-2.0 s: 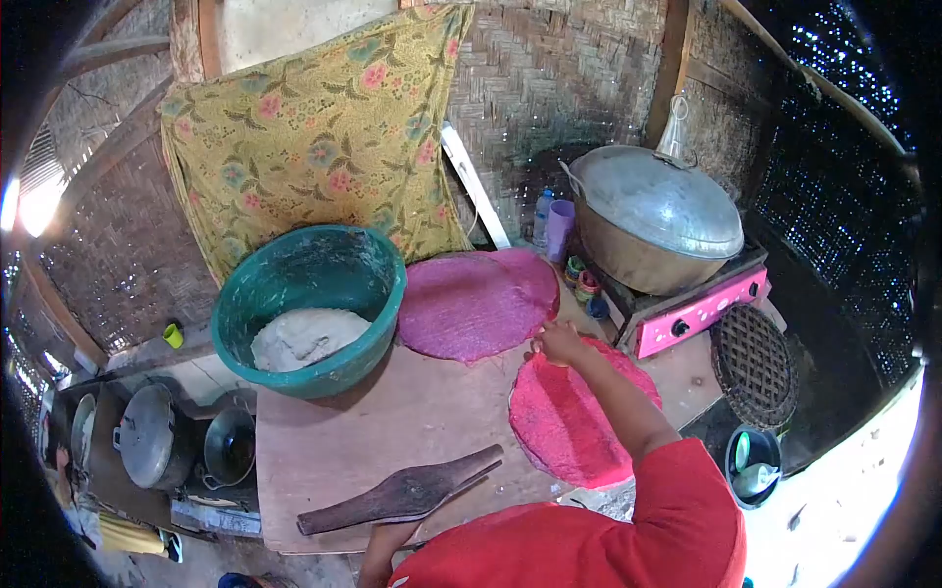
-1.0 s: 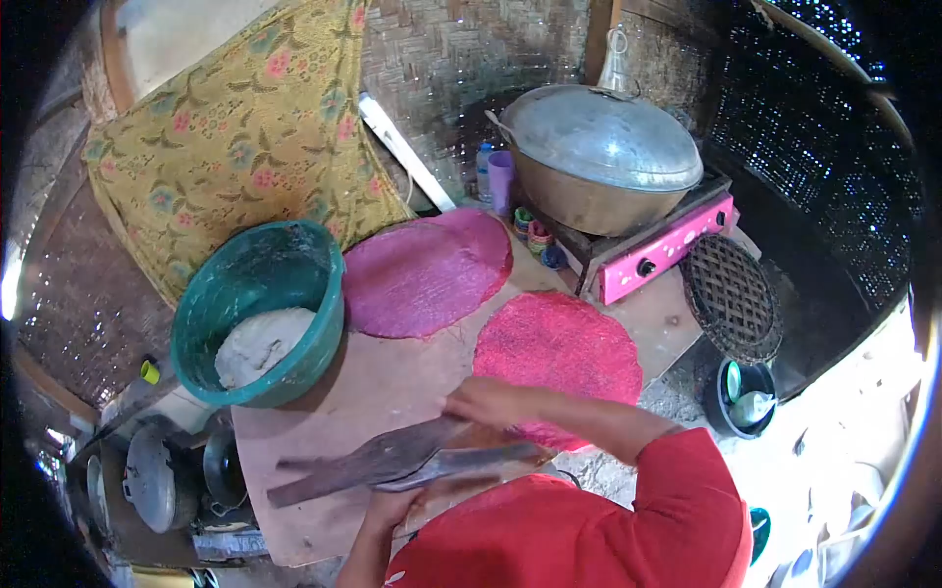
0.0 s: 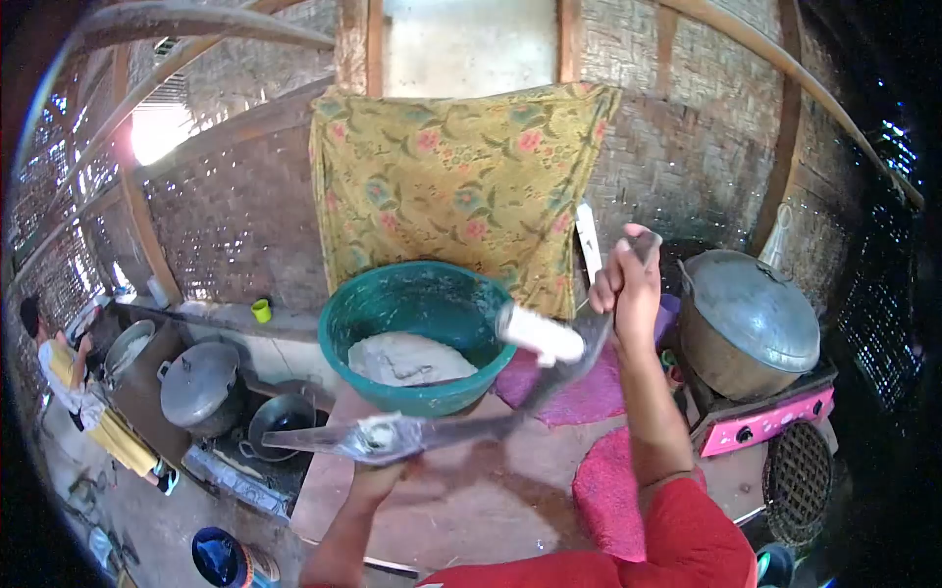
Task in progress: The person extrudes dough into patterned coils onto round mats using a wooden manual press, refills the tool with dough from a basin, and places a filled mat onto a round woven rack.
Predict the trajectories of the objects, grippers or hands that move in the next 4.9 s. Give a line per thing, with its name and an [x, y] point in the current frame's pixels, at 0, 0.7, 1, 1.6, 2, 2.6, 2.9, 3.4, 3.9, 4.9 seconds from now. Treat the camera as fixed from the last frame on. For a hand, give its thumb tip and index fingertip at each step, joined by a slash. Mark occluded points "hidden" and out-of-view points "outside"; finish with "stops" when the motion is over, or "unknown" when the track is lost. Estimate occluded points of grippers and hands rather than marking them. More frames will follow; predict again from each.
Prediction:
wooden dough press with brass barrel: [383, 437] [254, 454] [256, 479] [253, 466] [278, 453] [262, 454] [261, 454] [259, 366] [364, 289] [335, 284]
wooden press handle with white plunger: [577, 350] [318, 449] [321, 466] [318, 456] [318, 459] [317, 463] [319, 463] [298, 414] [282, 345] [266, 362]
wooden-handled dough spatula: hidden [432, 383] [423, 384] [421, 339] [439, 352] [431, 303] [429, 332] [446, 347] [447, 300] [438, 263]
left hand: [415, 462]/[410, 446] [272, 448]/[261, 438] [283, 464]/[266, 459] [267, 439]/[250, 437] [280, 426]/[262, 422] [266, 429]/[251, 426] [267, 426]/[253, 423] [290, 366]/[278, 351] [383, 295]/[370, 279] [355, 287]/[344, 273]
right hand: [622, 249]/[626, 234] [426, 347]/[425, 345] [439, 368]/[433, 368] [432, 335]/[430, 330] [449, 359]/[457, 350] [388, 323]/[388, 322] [388, 351]/[383, 348] [451, 339]/[446, 339] [468, 302]/[465, 318] [482, 266]/[467, 252]

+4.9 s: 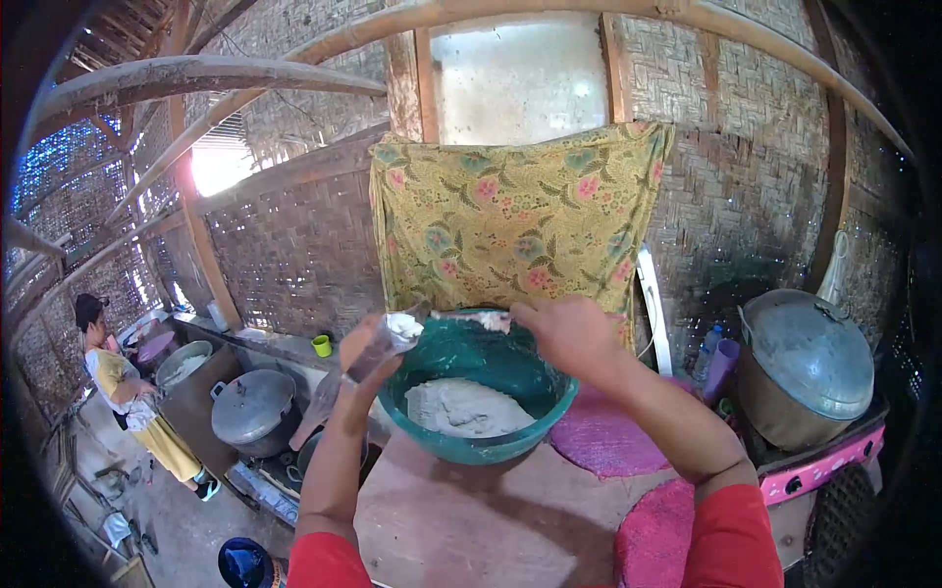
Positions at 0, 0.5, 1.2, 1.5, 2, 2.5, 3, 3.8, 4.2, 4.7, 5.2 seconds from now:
wooden dough press with brass barrel: [391, 335] [402, 340] [396, 336] [370, 343] [436, 422] [618, 548] [705, 514] [663, 494] [668, 495] [663, 498] [659, 501]
wooden press handle with white plunger: [319, 404] [329, 412] [329, 411] [358, 430] [547, 521] [705, 527] [761, 483] [676, 478] [682, 478] [677, 481] [672, 485]
wooden-handled dough spatula: [493, 320] [479, 339] [441, 356] [491, 412] [518, 413] stops
left hand: [411, 339]/[401, 325] [425, 348]/[413, 333] [407, 339]/[391, 326] [384, 358]/[370, 335] [459, 430]/[462, 422] [634, 573]/[644, 550] [706, 543]/[744, 462] [607, 423]/[632, 430] [610, 417]/[632, 426] [605, 417]/[631, 428] [602, 419]/[627, 431]
right hand: [535, 328]/[521, 314] [512, 344]/[503, 332] [465, 378]/[457, 356] [497, 407]/[501, 402] [573, 483]/[517, 514] [692, 566]/[721, 500] [781, 530]/[714, 568] [706, 480]/[692, 521] [713, 479]/[699, 524] [713, 486]/[702, 527] [703, 494]/[690, 534]

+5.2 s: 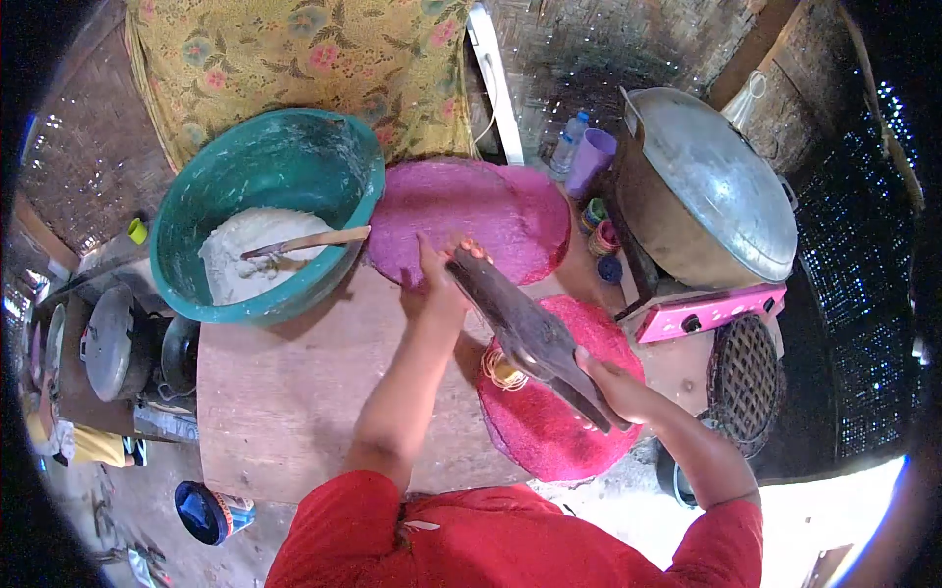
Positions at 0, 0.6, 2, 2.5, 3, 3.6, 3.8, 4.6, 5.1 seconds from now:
wooden dough press with brass barrel: [521, 353] [536, 341] [261, 476] [262, 468] [504, 327] [560, 297] [571, 304] [552, 301] [600, 296]
wooden press handle with white plunger: [536, 329] [547, 326] [291, 470] [290, 461] [556, 309] [569, 281] [582, 289] [560, 288] [609, 284]
left hand: [421, 231]/[458, 247] [445, 209]/[469, 232] [147, 375]/[202, 420] [152, 391]/[231, 413] [355, 123]/[445, 162] [469, 202]/[497, 213] [472, 209]/[503, 221] [464, 207]/[488, 221] [516, 202]/[538, 217]
right hand: [584, 350]/[573, 399] [581, 362]/[579, 388] [517, 357]/[513, 349] [521, 369]/[509, 357] [608, 341]/[559, 383] [612, 294]/[605, 342] [625, 298]/[621, 349] [598, 301]/[603, 348] [645, 293]/[638, 339]

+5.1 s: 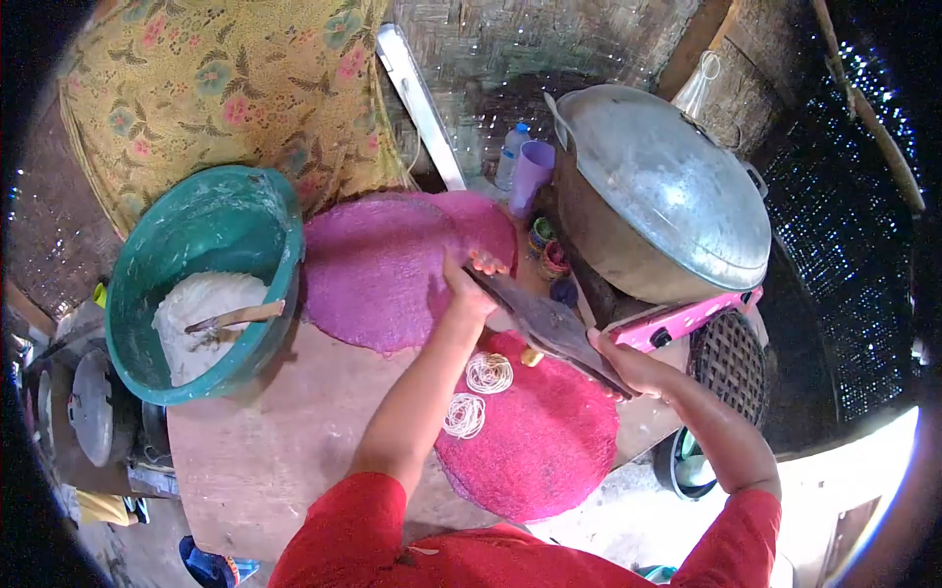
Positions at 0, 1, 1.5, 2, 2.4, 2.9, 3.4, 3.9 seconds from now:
wooden dough press with brass barrel: [545, 337] [560, 345] [527, 336] [422, 529] outside [207, 517] [106, 496] hidden
wooden press handle with white plunger: [553, 322] [568, 331] [534, 324] [433, 506] outside [260, 528] [196, 287] hidden
wooden-handled dough spatula: [238, 316] [238, 316] [238, 316] [238, 316] [238, 316] [238, 316] [238, 316] [214, 323]
left hand: [445, 241]/[469, 256] [464, 246]/[484, 262] [427, 236]/[443, 256] [462, 533]/[466, 504] [381, 567]/[384, 537] [231, 546]/[218, 507] [121, 488]/[114, 476] unknown
right hand: [593, 330]/[592, 378] [609, 345]/[615, 388] [574, 336]/[581, 369] [500, 492]/[528, 481] unknown

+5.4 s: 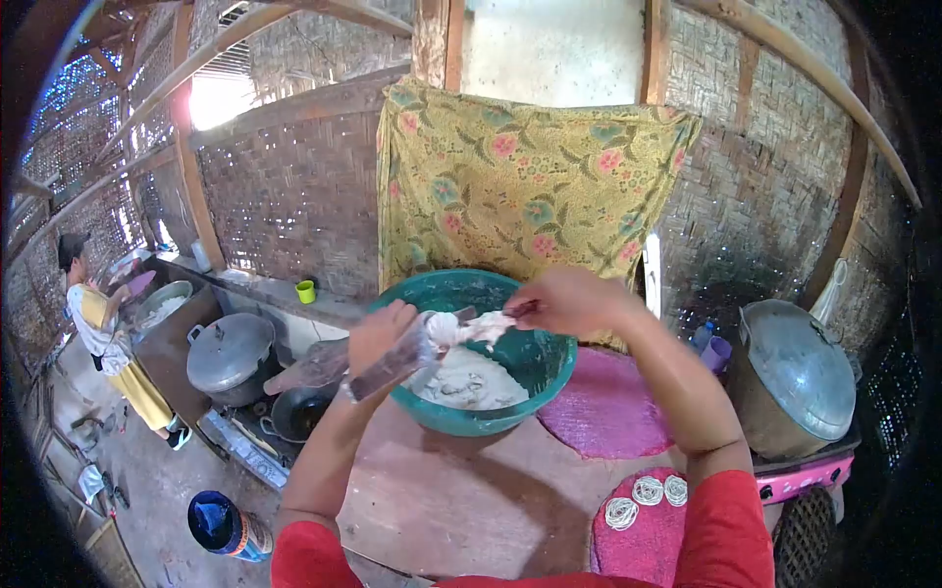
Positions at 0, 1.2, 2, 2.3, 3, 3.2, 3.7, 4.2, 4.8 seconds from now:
wooden dough press with brass barrel: [419, 344] [407, 289] [389, 287] [349, 247] [532, 467] [554, 497] [608, 577] [683, 555] [647, 529]
wooden press handle with white plunger: [316, 365] [322, 370] [297, 349] [414, 383] [658, 461] [693, 498] [650, 551] [715, 530] [663, 511]
wooden-handled dough spatula: [500, 319] [458, 320] [566, 350] [547, 377] [525, 385] stops
left hand: [432, 347]/[413, 327] [418, 288]/[407, 286] [394, 294]/[391, 277] [381, 270]/[382, 265] [558, 477]/[559, 449] [574, 521]/[590, 491] outside/[642, 573] [650, 420]/[702, 415] [589, 448]/[612, 453]
right hand: [521, 331]/[516, 319] [482, 345]/[472, 336] [517, 366]/[514, 362] [455, 385]/[452, 386] [671, 467]/[645, 465] [667, 524]/[709, 466] outside/[677, 531] [745, 543]/outside [697, 519]/[676, 558]

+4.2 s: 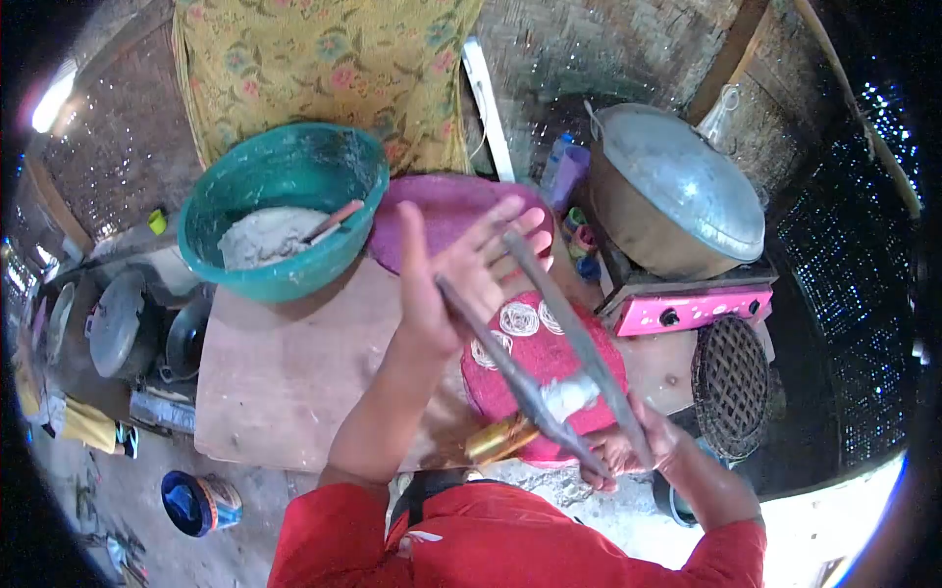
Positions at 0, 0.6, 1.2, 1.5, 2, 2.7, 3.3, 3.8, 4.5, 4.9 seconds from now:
wooden dough press with brass barrel: [536, 406] [513, 366] [511, 374] [522, 379] [539, 362] [681, 371] [664, 378] [662, 376] [663, 382] [657, 384]
wooden press handle with white plunger: [592, 365] [527, 342] [521, 350] [533, 357] [586, 345] [700, 373] [689, 379] stops
left hand: [408, 208]/[507, 198] [421, 277]/[447, 278] [395, 269]/[428, 273] [424, 288]/[447, 292] [431, 301]/[441, 290] [480, 410]/[477, 403] [484, 411]/[480, 403] [481, 408]/[477, 401] stops
right hand: [642, 385]/[568, 461] [572, 350]/[564, 402] [570, 360]/[568, 413] [581, 364]/[586, 412] [620, 367]/[574, 400] [682, 404]/[654, 404] [689, 409]/[644, 416] stops

